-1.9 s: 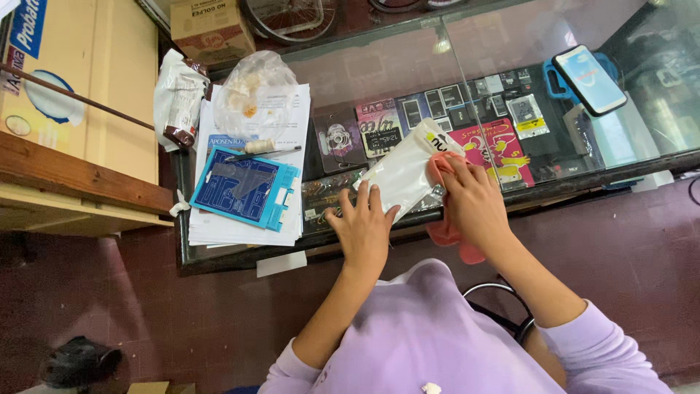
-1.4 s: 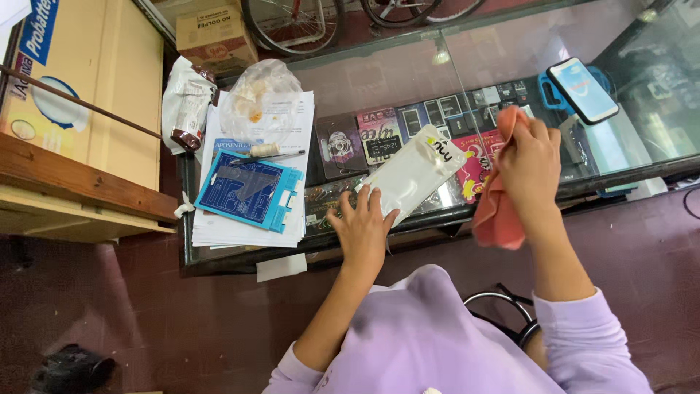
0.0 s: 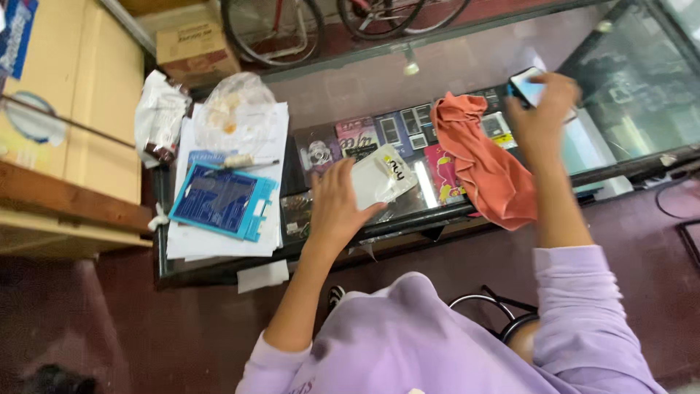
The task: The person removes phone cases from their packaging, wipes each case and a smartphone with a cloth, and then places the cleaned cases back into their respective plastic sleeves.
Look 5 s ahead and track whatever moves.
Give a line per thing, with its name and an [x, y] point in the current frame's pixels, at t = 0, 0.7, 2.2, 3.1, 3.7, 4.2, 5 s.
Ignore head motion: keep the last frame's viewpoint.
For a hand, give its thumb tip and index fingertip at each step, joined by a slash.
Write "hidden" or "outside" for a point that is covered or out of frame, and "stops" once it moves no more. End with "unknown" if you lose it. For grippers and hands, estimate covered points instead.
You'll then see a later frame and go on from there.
clear plastic sleeve: [370, 183] [387, 178] [368, 190] [389, 199] [397, 215] [392, 202] [380, 201]
black phone case with blue insert: [539, 92] [537, 95] [476, 150] [476, 150] [473, 146] [485, 99] [452, 141]
left hand: [382, 201]/[353, 163] [416, 204]/[383, 145] [406, 197]/[378, 161] [411, 214]/[386, 173] [435, 242]/[383, 177] [429, 216]/[371, 166] [427, 212]/[374, 161]
right hand: [507, 106]/[522, 85] [532, 122]/[568, 92] [411, 201]/[414, 193] [505, 134]/[511, 123] [465, 115]/[461, 107] [533, 69]/[549, 53] [493, 111]/[506, 100]

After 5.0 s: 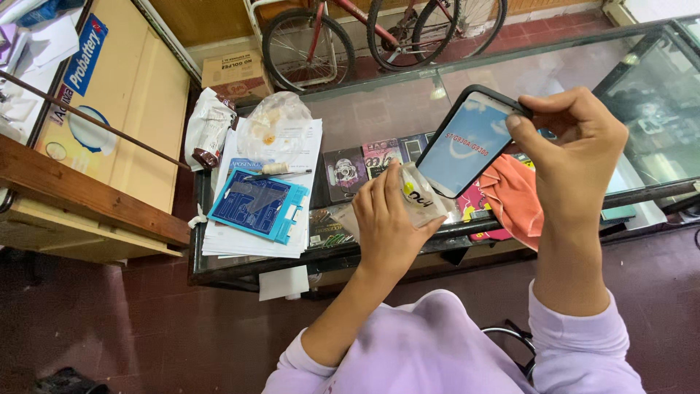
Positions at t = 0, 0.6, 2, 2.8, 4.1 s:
clear plastic sleeve: [399, 204] [396, 205] [399, 209] [404, 210] [428, 227]
black phone case with blue insert: [470, 142] [470, 152] [441, 189] [419, 203] [426, 235]
left hand: [445, 217]/[395, 164] [448, 216]/[395, 162] [445, 216]/[407, 162] [453, 210]/[413, 163] [423, 195]/[416, 193]
right hand: [509, 117]/[522, 106] [519, 140]/[535, 131] [463, 188]/[476, 162] [448, 190]/[451, 178] [458, 198]/[459, 189]

